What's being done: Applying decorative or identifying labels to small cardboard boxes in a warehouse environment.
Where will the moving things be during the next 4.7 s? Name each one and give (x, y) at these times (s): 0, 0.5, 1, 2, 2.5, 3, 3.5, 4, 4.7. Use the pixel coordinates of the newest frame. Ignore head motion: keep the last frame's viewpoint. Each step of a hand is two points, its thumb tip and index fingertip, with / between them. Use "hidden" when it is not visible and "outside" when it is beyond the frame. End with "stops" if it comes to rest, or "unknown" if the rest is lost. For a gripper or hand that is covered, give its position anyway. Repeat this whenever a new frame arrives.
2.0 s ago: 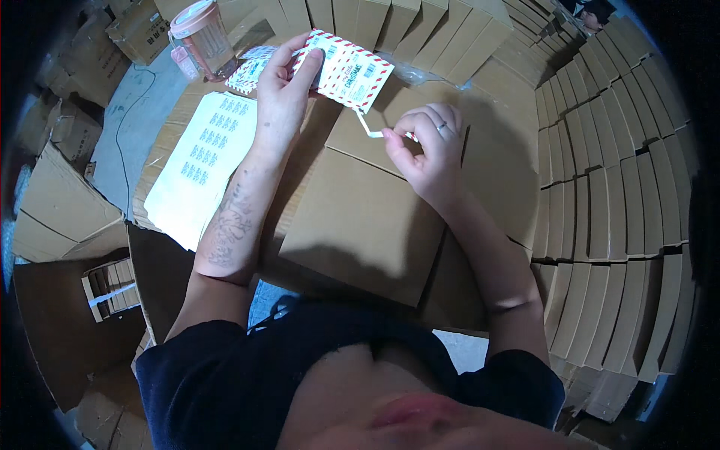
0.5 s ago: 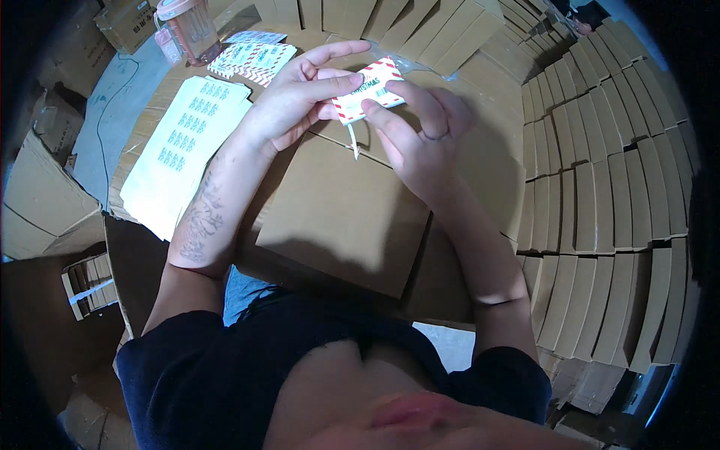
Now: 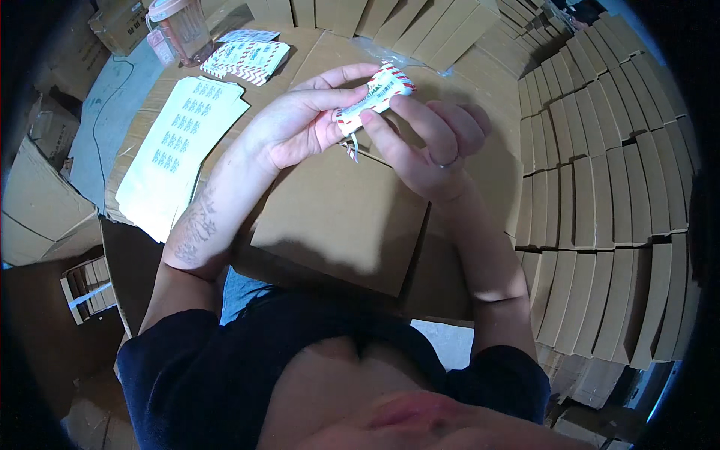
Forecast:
red-striped label backing sheet with torn edge: (369, 101) (348, 79) (366, 119) (373, 127) (366, 136) (362, 144) (363, 169) (340, 208) (329, 308)
Christmas barcode label: (376, 96) (387, 107) (384, 20) (389, 40) (360, 63) (361, 70) (330, 118) (460, 18) (343, 64)
Christmas barcode label: hidden (335, 51) (369, 102) (380, 101) (366, 112) (365, 121) (362, 133) (389, 74) (336, 123)
left hand: (351, 86)/(378, 73) (321, 53)/(329, 37) (367, 89)/(363, 44) (378, 107)/(371, 75) (363, 94)/(356, 66) (366, 98)/(363, 75) (350, 94)/(363, 92) (355, 166)/(355, 165) (360, 272)/(348, 268)
right hand: (373, 124)/(361, 124) (410, 110)/(407, 117) (385, 106)/(390, 50) (393, 99)/(402, 58) (377, 118)/(364, 87) (385, 117)/(371, 83) (365, 137)/(344, 132) (415, 75)/(464, 39) (341, 107)/(358, 68)

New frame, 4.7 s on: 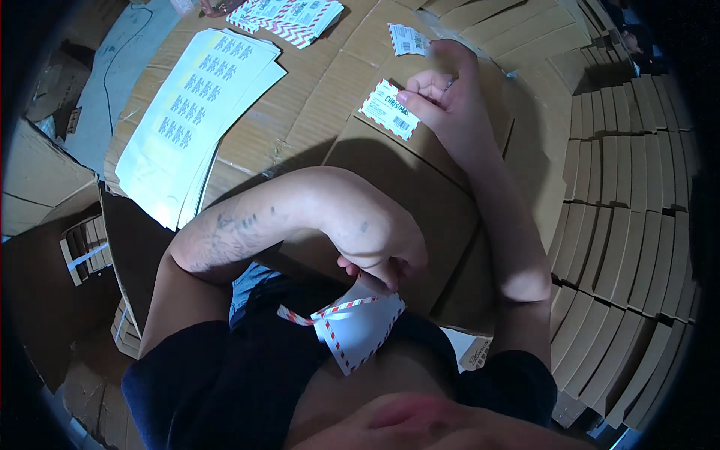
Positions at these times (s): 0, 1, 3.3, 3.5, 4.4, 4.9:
red-striped label backing sheet with torn edge: (358, 324) (359, 328) hidden hidden hidden (394, 107)
Christmas barcode label: (408, 40) (387, 53) (392, 97) stops
Christmas barcode label: (391, 110) (386, 113) (319, 247) (319, 247) (325, 242) (325, 242)
left hand: (398, 292)/(383, 282) (392, 290)/(386, 281) outside outside (363, 4)/(379, 6) (376, 52)/(366, 50)
right hand: (403, 94)/(428, 52) (392, 105)/(409, 57) (318, 231)/(332, 221) (319, 230)/(333, 220) (335, 241)/(298, 168) (441, 91)/(390, 72)

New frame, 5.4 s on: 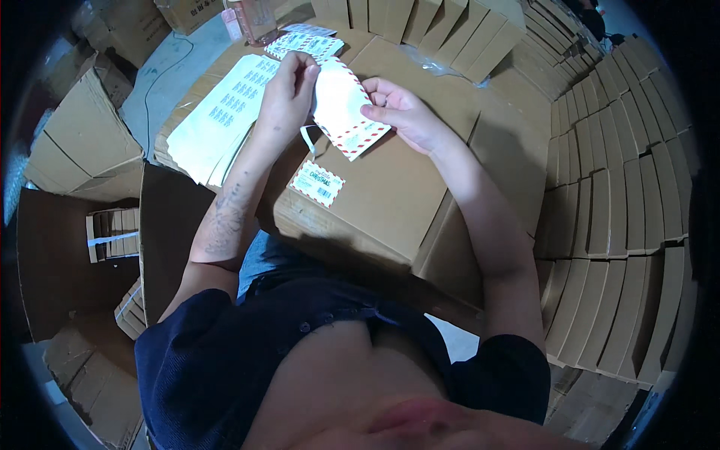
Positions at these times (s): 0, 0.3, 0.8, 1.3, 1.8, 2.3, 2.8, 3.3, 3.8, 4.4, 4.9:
red-striped label backing sheet with torn edge: (339, 103) (274, 158) hidden hidden hidden hidden hidden hidden hidden hidden hidden
red-striped label backing sheet: (360, 135) (364, 97) (370, 102) (513, 237) (467, 221) (354, 240) (350, 248) (356, 233) (367, 248) (353, 264) (370, 257)
Christmas barcode label: hidden (353, 84) (361, 88) (521, 218) (481, 205) (359, 221) (363, 233) (365, 225) (369, 240) (395, 194) (460, 179)
Christmas barcode label: hidden (376, 112) (379, 116) (506, 257) (457, 232) (349, 262) (339, 266) hidden hidden (358, 245) (379, 242)
left hand: (316, 68)/(310, 70) (260, 135)/(263, 136) (310, 248)/(313, 242) (338, 253)/(347, 243) (333, 261)/(345, 247) (346, 201)/(370, 183) (362, 219)/(384, 201) (357, 227)/(376, 185) (357, 230)/(380, 186) (360, 239)/(376, 195) (369, 246)/(383, 215)
right hand: (361, 105)/(352, 94) (382, 93)/(372, 81) (390, 98)/(392, 79) (521, 257)/(528, 240) (472, 252)/(488, 226) (375, 274)/(369, 260) (365, 277)/(355, 261) (362, 272)/(356, 255) (362, 273)/(355, 282) (375, 253)/(369, 217) (398, 246)/(427, 210)

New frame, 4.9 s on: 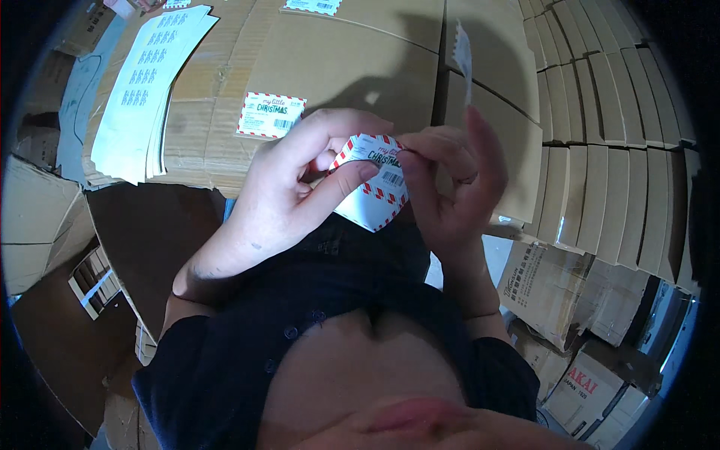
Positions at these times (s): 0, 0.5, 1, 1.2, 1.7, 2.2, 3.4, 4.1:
red-striped label backing sheet: (370, 189) (374, 186) (363, 169) (367, 163) (377, 161) (369, 151) (377, 272) (387, 268)
Christmas barcode label: (464, 60) (428, 102) (410, 101) (436, 77) (422, 92) (420, 84) (496, 98) (479, 98)
Christmas barcode label: (377, 165) (380, 173) (368, 138) (375, 132) (378, 127) (370, 117) (473, 180) (458, 180)
left hand: (364, 175)/(370, 129) (369, 165)/(371, 144) (364, 128)/(350, 121) (363, 125)/(349, 118) (371, 121)/(359, 106) (374, 108)/(369, 89) (379, 228)/(376, 222) (380, 230)/(395, 217)
right hand: (400, 164)/(433, 107) (404, 164)/(428, 124) (381, 182)/(389, 132) (378, 178)/(402, 120) (392, 178)/(420, 114) (393, 176)/(424, 102) (479, 171)/(511, 111) (460, 170)/(492, 104)

